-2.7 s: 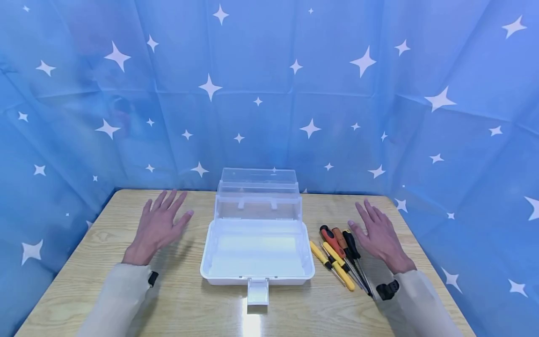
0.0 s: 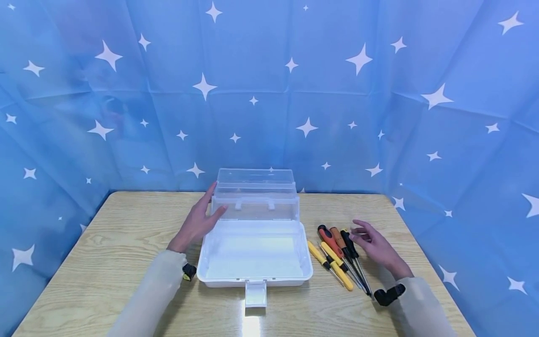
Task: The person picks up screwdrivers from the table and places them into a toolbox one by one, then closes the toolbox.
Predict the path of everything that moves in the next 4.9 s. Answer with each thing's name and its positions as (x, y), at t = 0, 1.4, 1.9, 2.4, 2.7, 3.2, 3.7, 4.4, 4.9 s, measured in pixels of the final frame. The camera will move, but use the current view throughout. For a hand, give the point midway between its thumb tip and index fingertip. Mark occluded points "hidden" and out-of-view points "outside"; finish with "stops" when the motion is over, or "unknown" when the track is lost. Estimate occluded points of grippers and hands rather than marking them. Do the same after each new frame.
black-handled screwdriver with yellow cap: (349, 245) (350, 244) (353, 242) (354, 239) (354, 239) (355, 231) (355, 229) (354, 224) (350, 220)
right hand: (359, 228) (354, 233) (357, 230) (358, 227) (359, 226) (363, 224) (363, 222) (361, 216) (356, 213)

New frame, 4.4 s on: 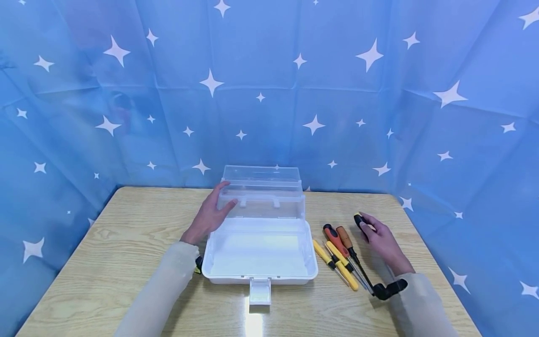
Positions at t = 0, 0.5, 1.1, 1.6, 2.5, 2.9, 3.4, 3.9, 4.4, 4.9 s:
black-handled screwdriver with yellow cap: (360, 224) (357, 220) (352, 214) (346, 213) (336, 211) (328, 210) (320, 209) (311, 209) (301, 211) (289, 214)
right hand: (368, 217) (363, 213) (356, 208) (351, 208) (340, 204) (332, 205) (323, 203) (313, 203) (305, 206) (293, 211)

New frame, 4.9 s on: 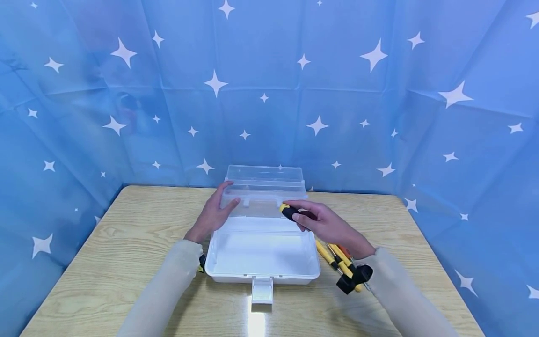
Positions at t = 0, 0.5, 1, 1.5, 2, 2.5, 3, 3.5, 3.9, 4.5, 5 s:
black-handled screwdriver with yellow cap: (291, 213) (280, 220) (266, 228) (255, 238) (248, 242) (245, 248) (246, 251) (246, 255) (249, 259) stops
right hand: (295, 210) (283, 218) (269, 226) (256, 236) (250, 241) (246, 247) (247, 251) (248, 256) (250, 260) stops

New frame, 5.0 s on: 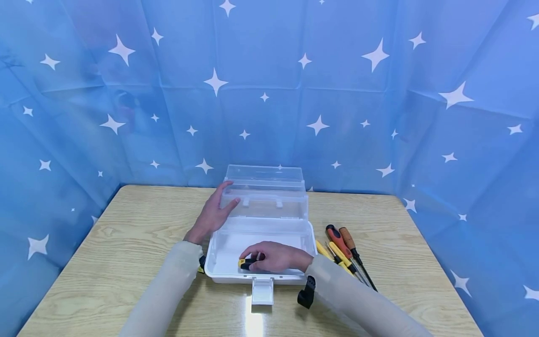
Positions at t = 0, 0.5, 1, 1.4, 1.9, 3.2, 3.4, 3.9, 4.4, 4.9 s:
right hand: (251, 265) (251, 263) (251, 263) (252, 265) (253, 265) (259, 262) (260, 260) (265, 256) (275, 249) (285, 242)

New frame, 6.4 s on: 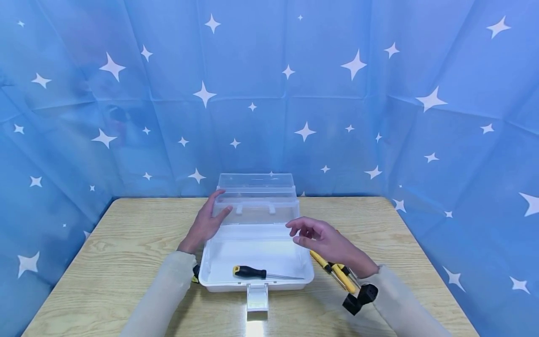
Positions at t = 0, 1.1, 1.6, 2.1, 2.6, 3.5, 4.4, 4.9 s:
right hand: (297, 234) (326, 222) (336, 223) (344, 224) (349, 226) (343, 233) (345, 234) (348, 231)

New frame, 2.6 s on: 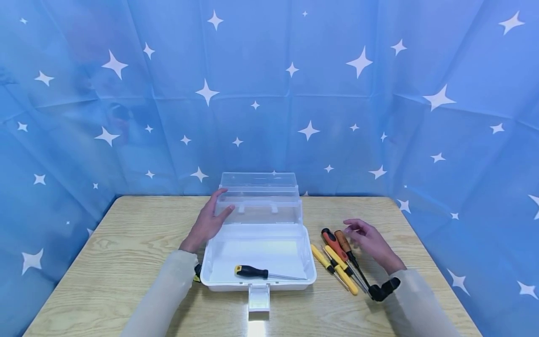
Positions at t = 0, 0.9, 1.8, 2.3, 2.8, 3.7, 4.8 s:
screwdriver with brown wooden handle: (344, 242) (343, 242) (344, 241) (346, 239) (348, 236) (349, 233) (349, 230)

